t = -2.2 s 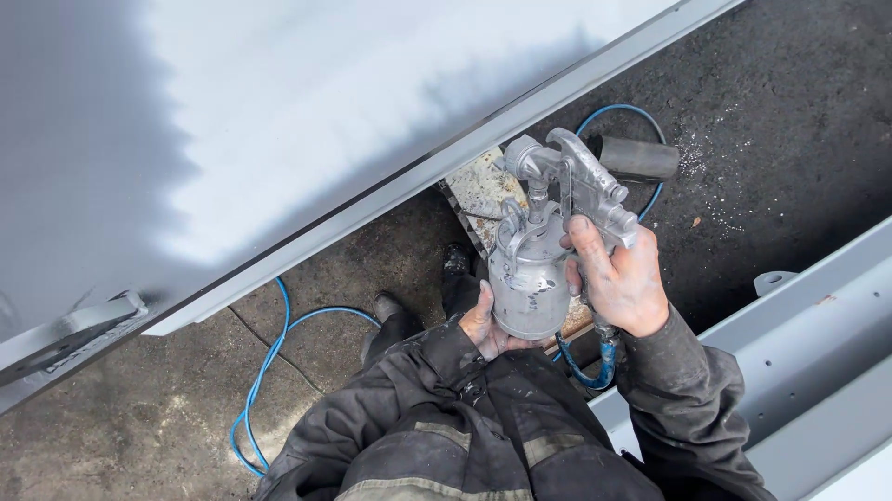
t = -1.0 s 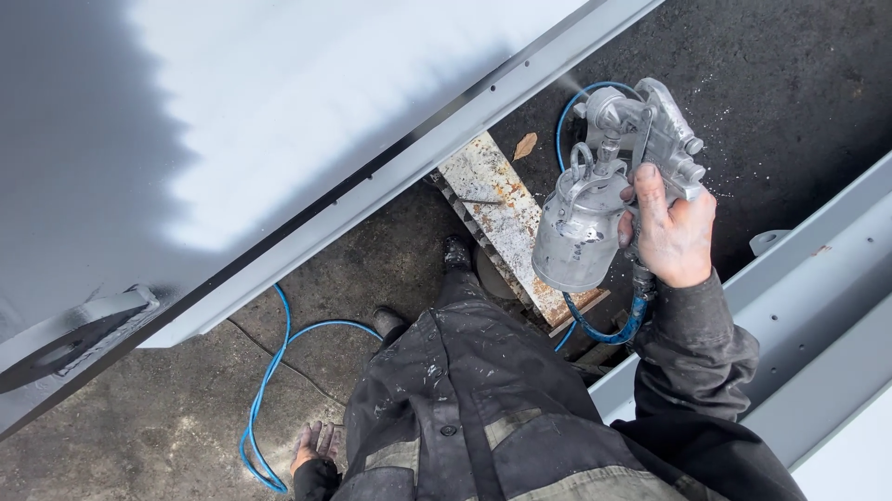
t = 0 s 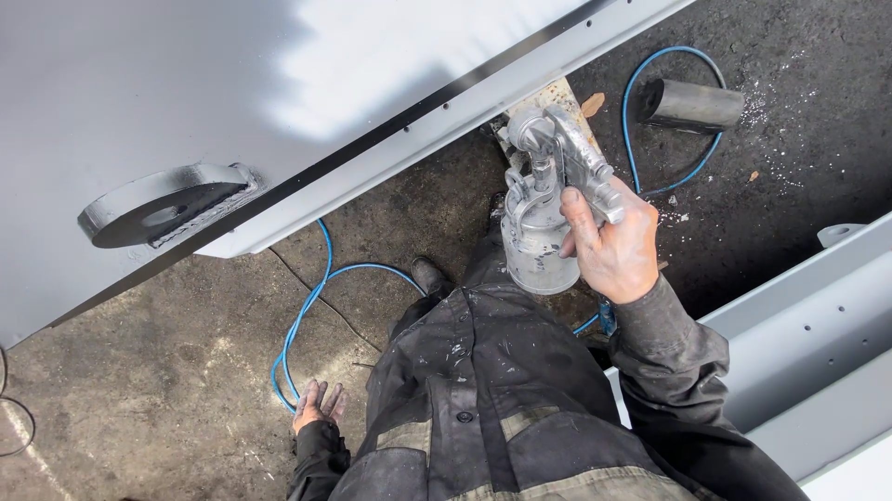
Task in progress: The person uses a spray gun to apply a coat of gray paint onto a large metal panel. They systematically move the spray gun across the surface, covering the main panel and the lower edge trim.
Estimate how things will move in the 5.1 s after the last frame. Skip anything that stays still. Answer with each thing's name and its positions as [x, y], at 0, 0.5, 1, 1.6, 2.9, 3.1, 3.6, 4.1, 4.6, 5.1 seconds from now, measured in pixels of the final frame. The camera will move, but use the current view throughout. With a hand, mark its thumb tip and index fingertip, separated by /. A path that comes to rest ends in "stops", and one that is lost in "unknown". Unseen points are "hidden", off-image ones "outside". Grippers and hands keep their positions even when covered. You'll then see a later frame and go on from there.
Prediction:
silver paint spray gun: [552, 192] [433, 232] [479, 235] [673, 178] [688, 170] [639, 183] [498, 243] [428, 286] [438, 284] [439, 267]
left hand: [313, 386]/[312, 384] [314, 405]/[315, 402] [311, 398]/[312, 394] [335, 374]/[333, 374] [297, 385]/[295, 382] [278, 382]/[273, 378] [260, 362]/[258, 356] [381, 301]/[396, 304] [389, 300]/[402, 302] [393, 281]/[404, 286]
right hand: [567, 195]/[570, 198] [440, 241]/[449, 230] [487, 243]/[494, 235] [691, 179]/[689, 183] [700, 179]/[703, 175] [646, 198]/[653, 196] [501, 282]/[510, 263] [473, 323]/[476, 283] [500, 319]/[485, 273] [490, 279]/[494, 267]

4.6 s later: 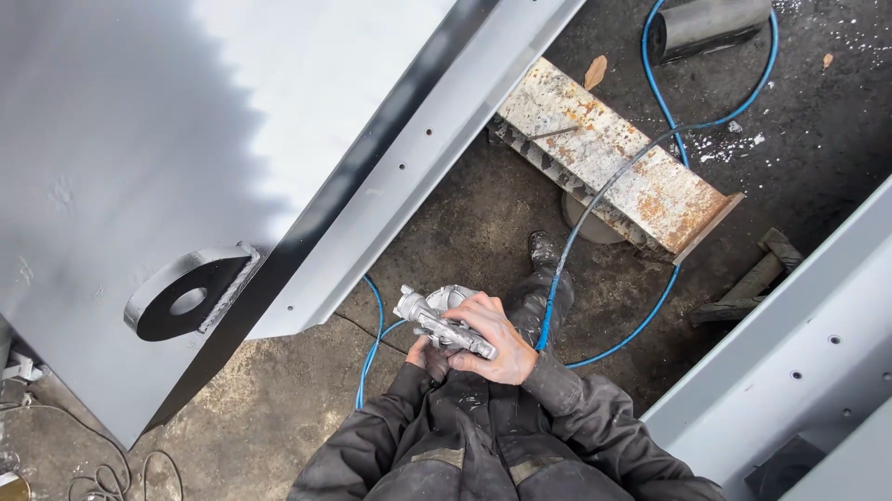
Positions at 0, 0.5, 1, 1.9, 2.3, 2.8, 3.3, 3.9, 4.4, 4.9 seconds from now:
silver paint spray gun: [443, 319] [443, 301] [460, 261] [593, 164] [602, 162] [531, 203] [449, 281] [423, 318] [473, 262] [536, 201]
left hand: [428, 331]/[443, 328] [428, 312]/[443, 311] [353, 367]/[352, 376] [365, 458]/[366, 456] [377, 458]/[378, 457] [386, 464]/[388, 462] [369, 475]/[371, 471] [349, 482]/[350, 478] [349, 470]/[349, 465] [359, 422]/[373, 423]
right hand: [449, 369]/[440, 322] [439, 331]/[451, 311] [465, 279]/[479, 274] [607, 177]/[612, 174] [618, 173]/[618, 164] [542, 218]/[552, 213] [455, 300]/[467, 285] [428, 336]/[440, 321] [481, 274]/[490, 270] [550, 207]/[553, 199]

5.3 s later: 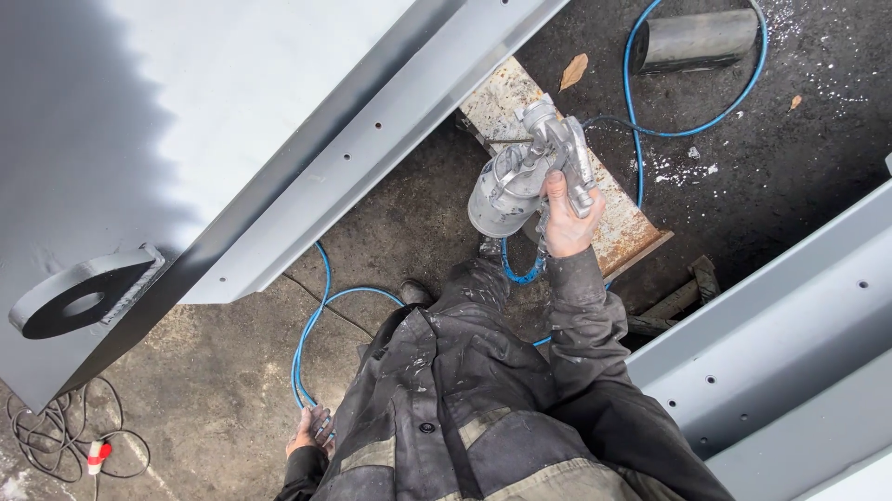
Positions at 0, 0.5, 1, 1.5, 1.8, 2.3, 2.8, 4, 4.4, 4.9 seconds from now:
silver paint spray gun: [527, 170] [543, 186] [497, 209] [420, 248] [377, 268] [312, 315] [345, 293] [461, 232] [505, 203] [467, 228]
left hand: [303, 407]/[319, 408] [316, 414]/[332, 413] [313, 418]/[328, 416] [305, 442]/[319, 439] [303, 452]/[316, 449] [290, 472]/[306, 467] [279, 456]/[293, 455] [290, 437]/[305, 436] [299, 435]/[314, 431] [313, 438]/[327, 435]
right hand: [552, 175]/[545, 186] [565, 190]/[559, 196] [516, 216]/[516, 222] [429, 257]/[440, 245] [380, 280]/[398, 270] [314, 332]/[327, 315] [344, 309]/[363, 293] [475, 234]/[477, 243] [533, 204]/[529, 204] [489, 233]/[487, 234]

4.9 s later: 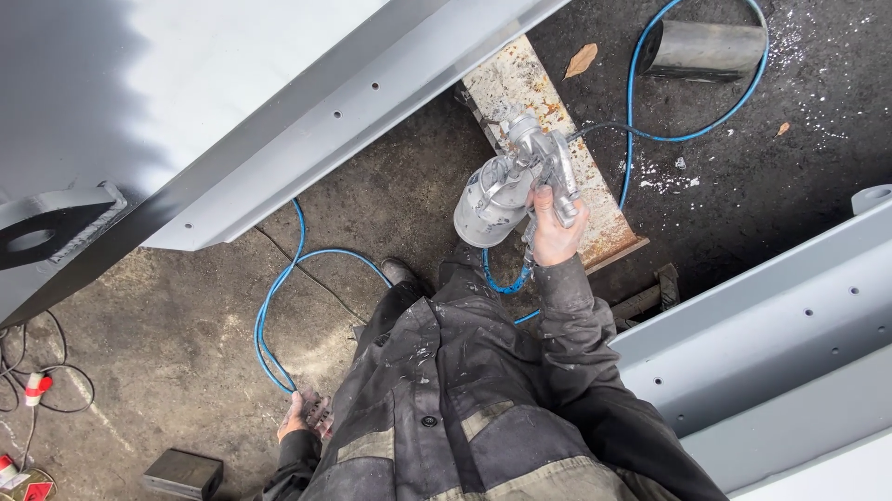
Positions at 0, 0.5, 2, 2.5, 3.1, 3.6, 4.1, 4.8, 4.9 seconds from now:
silver paint spray gun: [516, 181] [459, 207] [431, 226] [579, 179] [511, 195] [357, 254] [340, 197] [201, 308] [192, 303]
left hand: [294, 391]/[308, 390] [307, 399]/[320, 396] [292, 389]/[307, 385] [313, 364]/[328, 361] [331, 356]/[346, 351] [326, 303]/[333, 300] [311, 312]/[321, 304] [382, 392]/[392, 385] [383, 386]/[394, 379]
right hand: [542, 187]/[532, 190] [475, 220]/[480, 218] [451, 244]/[455, 235] [620, 187]/[609, 181] [536, 212]/[532, 183] [393, 266]/[385, 220] [362, 250]/[379, 186] [203, 326]/[234, 296] [205, 324]/[215, 288]

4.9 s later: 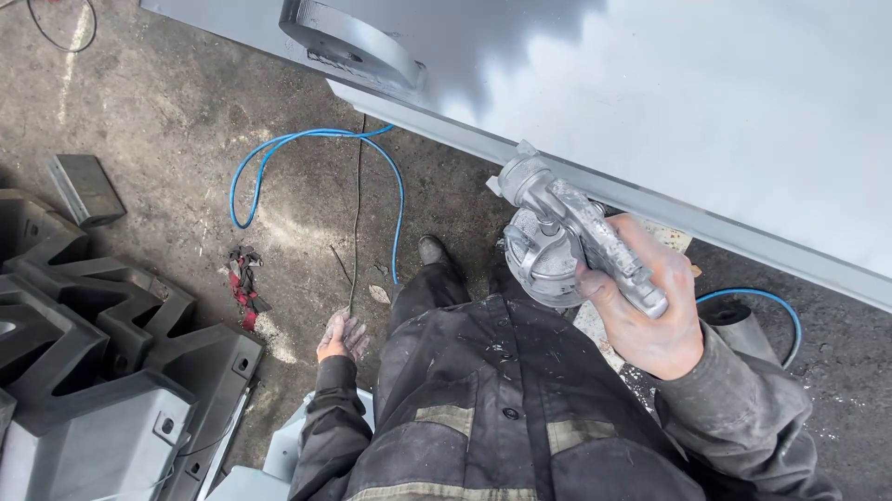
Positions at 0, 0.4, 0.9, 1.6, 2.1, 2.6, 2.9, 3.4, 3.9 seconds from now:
silver paint spray gun: [560, 230] [562, 249] [595, 245] [577, 274] [545, 260] [585, 273] [548, 261] [586, 273] [591, 265]
left hand: [337, 315]/[344, 316] [351, 325]/[358, 328] [353, 309]/[361, 311] [315, 266]/[323, 267] [312, 277]/[321, 282] [325, 254]/[329, 258] [324, 265]/[329, 269] [325, 270]/[331, 275] [321, 276]/[328, 281]
right hand: [576, 270]/[587, 242] [571, 266]/[601, 224] [604, 276]/[621, 250] [576, 289]/[588, 280] [520, 289]/[544, 278] [554, 296]/[573, 299] [524, 284]/[548, 286] [572, 289]/[591, 295] [573, 283]/[594, 287]

